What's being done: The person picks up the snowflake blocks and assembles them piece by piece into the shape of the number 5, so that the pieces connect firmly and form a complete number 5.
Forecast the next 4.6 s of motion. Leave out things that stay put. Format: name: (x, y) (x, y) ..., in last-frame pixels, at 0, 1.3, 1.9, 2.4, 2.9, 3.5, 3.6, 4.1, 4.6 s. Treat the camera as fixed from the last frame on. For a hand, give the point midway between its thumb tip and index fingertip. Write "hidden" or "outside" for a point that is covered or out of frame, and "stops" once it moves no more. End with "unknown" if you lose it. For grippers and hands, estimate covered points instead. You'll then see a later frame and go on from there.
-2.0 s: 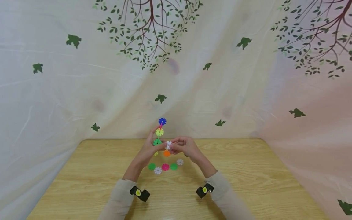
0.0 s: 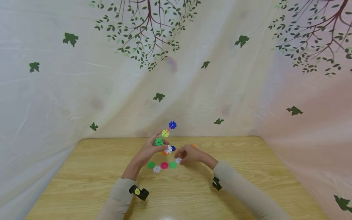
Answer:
multicolored snowflake block assembly: (159, 142) (156, 141) (154, 139) stops
white snowflake block: (178, 161) (176, 154) (172, 146) (170, 144) stops
left hand: (166, 137) (163, 135) (160, 133) stops
right hand: (179, 161) (176, 153) (172, 145) (171, 144) (171, 143) (171, 144) (172, 143) (171, 143) (169, 144)

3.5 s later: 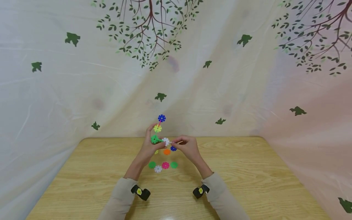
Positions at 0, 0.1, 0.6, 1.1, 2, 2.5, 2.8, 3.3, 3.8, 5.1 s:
green snowflake block: (174, 165) (174, 165) (174, 165) (174, 165) (174, 165) (174, 165) (174, 165) (174, 165) (176, 164) (174, 145)
right hand: (173, 143) (173, 143) (172, 143) (170, 144) (176, 157) (175, 164) (174, 165) (175, 165) (176, 163) (175, 144)

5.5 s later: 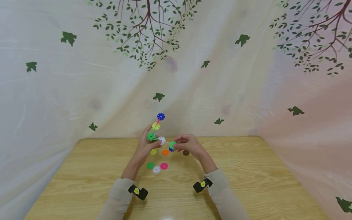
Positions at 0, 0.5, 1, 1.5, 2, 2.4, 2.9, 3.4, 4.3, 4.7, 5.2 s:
multicolored snowflake block assembly: (151, 136) (153, 136) (152, 135) (153, 135) (152, 130) (159, 124) (163, 126) (158, 125) (156, 124) (158, 125) (158, 125)
white snowflake block: (167, 143) (167, 144) (166, 142) (166, 142) (165, 141) (165, 139) hidden hidden (160, 140) stops
green snowflake block: (172, 145) (172, 145) (172, 144) (171, 144) (169, 144) (167, 144) (166, 146) (163, 146) stops
right hand: (174, 144) (173, 143) (173, 142) (172, 143) (170, 143) (168, 144) (165, 146) (165, 145) (167, 151) (167, 163) (166, 165)

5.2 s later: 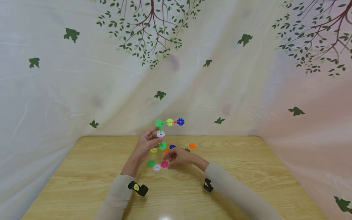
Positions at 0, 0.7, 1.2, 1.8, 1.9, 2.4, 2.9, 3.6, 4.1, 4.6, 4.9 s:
green snowflake block: (163, 146) (162, 146) (162, 145) (163, 145) (163, 145) (162, 145) (161, 144) (159, 141) stops
pink snowflake block: (164, 164) (164, 164) (167, 164) (169, 161) (169, 158) (170, 145) (169, 143) (166, 141) (165, 142) stops
right hand: (167, 163) (165, 164) (168, 165) (168, 159) (169, 156) (170, 145) (169, 142) (167, 141) (165, 141) stops

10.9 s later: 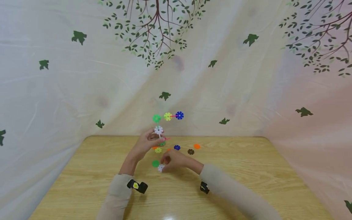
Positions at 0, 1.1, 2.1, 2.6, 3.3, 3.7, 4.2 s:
white snowflake block: (161, 167) (177, 145) (175, 140) stops
left hand: (164, 137) (166, 137) (167, 139) (168, 139) (168, 140) (168, 139) (172, 142)
right hand: (163, 168) (177, 143) (176, 138) stops

